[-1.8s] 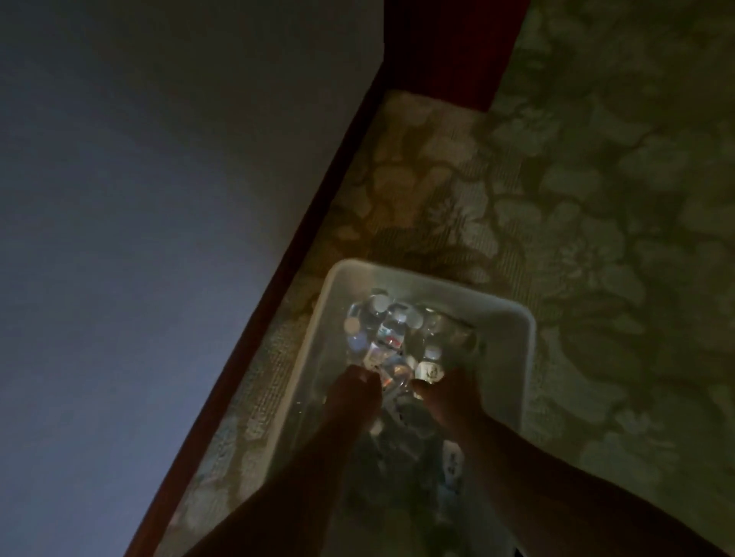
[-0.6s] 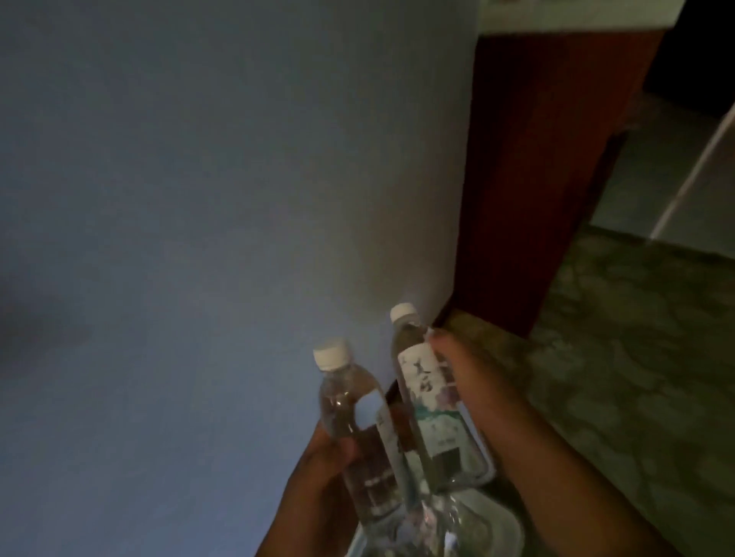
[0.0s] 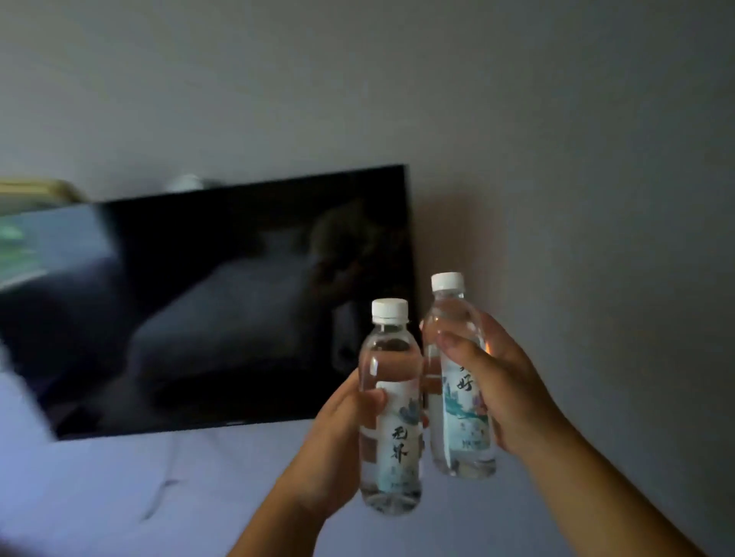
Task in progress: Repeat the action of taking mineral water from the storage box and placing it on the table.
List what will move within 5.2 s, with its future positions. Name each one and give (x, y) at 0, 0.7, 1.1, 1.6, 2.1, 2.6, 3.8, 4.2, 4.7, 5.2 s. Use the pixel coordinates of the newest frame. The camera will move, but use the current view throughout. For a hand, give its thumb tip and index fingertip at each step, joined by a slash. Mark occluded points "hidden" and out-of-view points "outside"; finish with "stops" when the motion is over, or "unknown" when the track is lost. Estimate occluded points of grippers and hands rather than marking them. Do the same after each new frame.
clear water bottle with white cap: (390, 413) hidden hidden hidden outside outside outside outside hidden hidden
clear water bottle with white cap: (459, 381) hidden hidden outside outside outside outside outside hidden hidden

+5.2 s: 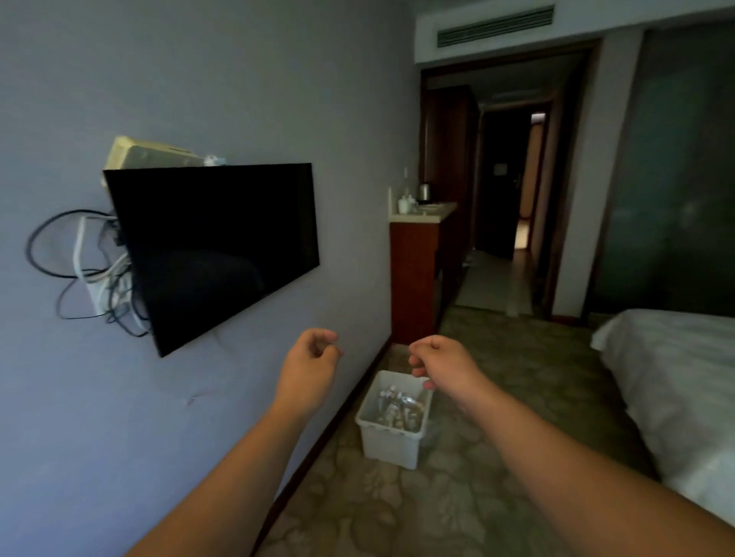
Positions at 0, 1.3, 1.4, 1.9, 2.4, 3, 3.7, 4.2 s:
clear water bottle with white cap: hidden hidden hidden hidden hidden (408, 412) (375, 315) (355, 304)
clear water bottle with white cap: hidden hidden hidden hidden (421, 414) (422, 418) (386, 307) (352, 292)
left hand: (334, 346)/(337, 340) (413, 280)/(416, 279) (418, 280)/(421, 278) (403, 338)/(405, 336) (404, 418)/(401, 421) (412, 410)/(410, 409) (369, 301)/(365, 309) (350, 292)/(334, 294)
right hand: (416, 346)/(408, 352) (453, 281)/(450, 283) (456, 283)/(453, 284) (429, 347)/(428, 346) (416, 412)/(424, 418) (415, 416)/(421, 416) (380, 305)/(378, 307) (349, 288)/(331, 294)

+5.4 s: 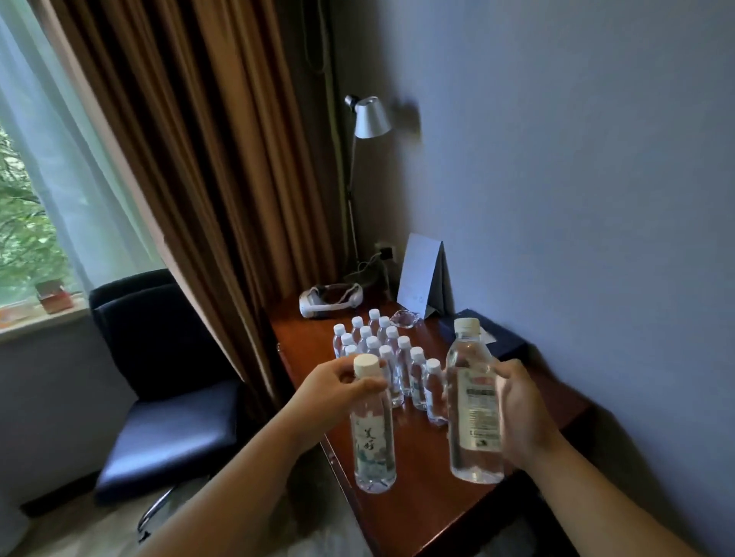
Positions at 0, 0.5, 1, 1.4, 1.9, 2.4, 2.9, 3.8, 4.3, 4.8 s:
clear water bottle with white cap: (371, 427) (381, 368) (388, 376) (393, 387) (393, 385) hidden hidden hidden hidden hidden
clear water bottle with white cap: (473, 404) (420, 374) (411, 399) (402, 404) (403, 395) (373, 389) hidden hidden hidden hidden
left hand: (385, 382)/(382, 372) (398, 358)/(400, 347) (400, 367)/(412, 360) (398, 376)/(414, 370) (404, 368)/(414, 363) (400, 372)/(406, 365) outside unknown
right hand: (478, 365)/(444, 374) (415, 367)/(437, 355) (417, 372)/(436, 392) (406, 382)/(423, 399) (408, 384)/(422, 379) (387, 373)/(403, 368) outside unknown

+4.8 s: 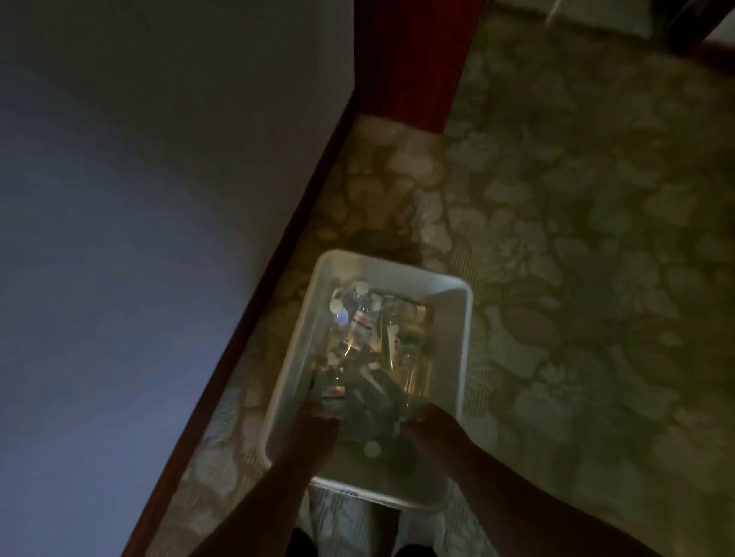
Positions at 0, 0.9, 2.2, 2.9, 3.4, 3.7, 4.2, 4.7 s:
left hand: (332, 424)/(321, 409) (326, 363)/(341, 378) unknown
right hand: (397, 422)/(405, 421) (344, 397)/(355, 389) unknown

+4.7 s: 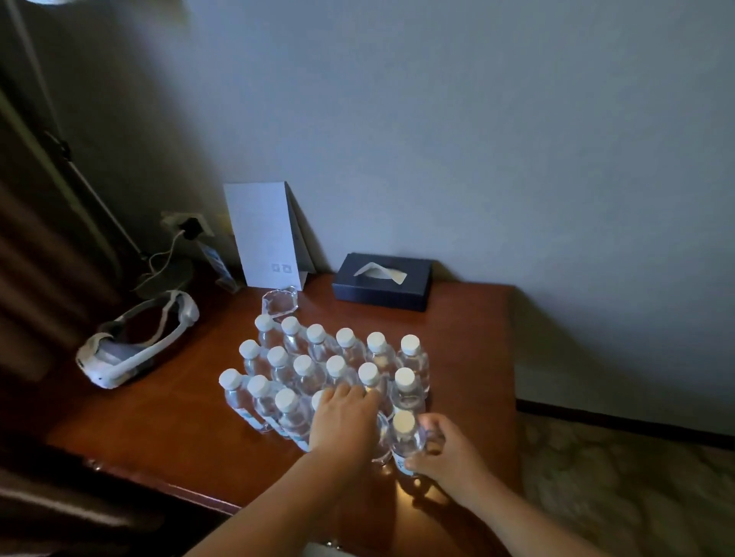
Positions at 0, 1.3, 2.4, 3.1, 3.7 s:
left hand: (372, 423)/(377, 390) (458, 419)/(462, 421) outside outside outside
right hand: (402, 466)/(412, 427) (492, 458)/(489, 457) unknown

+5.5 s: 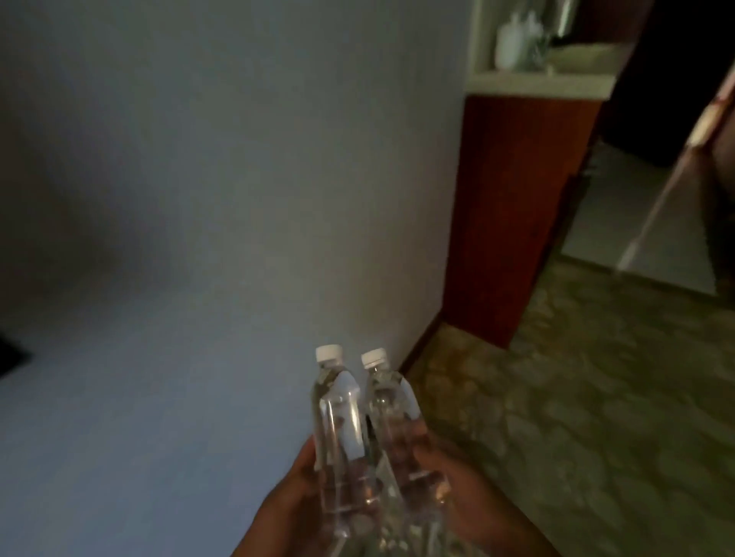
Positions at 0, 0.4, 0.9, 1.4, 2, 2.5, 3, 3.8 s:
clear water bottle with white cap: (401, 439) outside hidden hidden hidden hidden hidden hidden

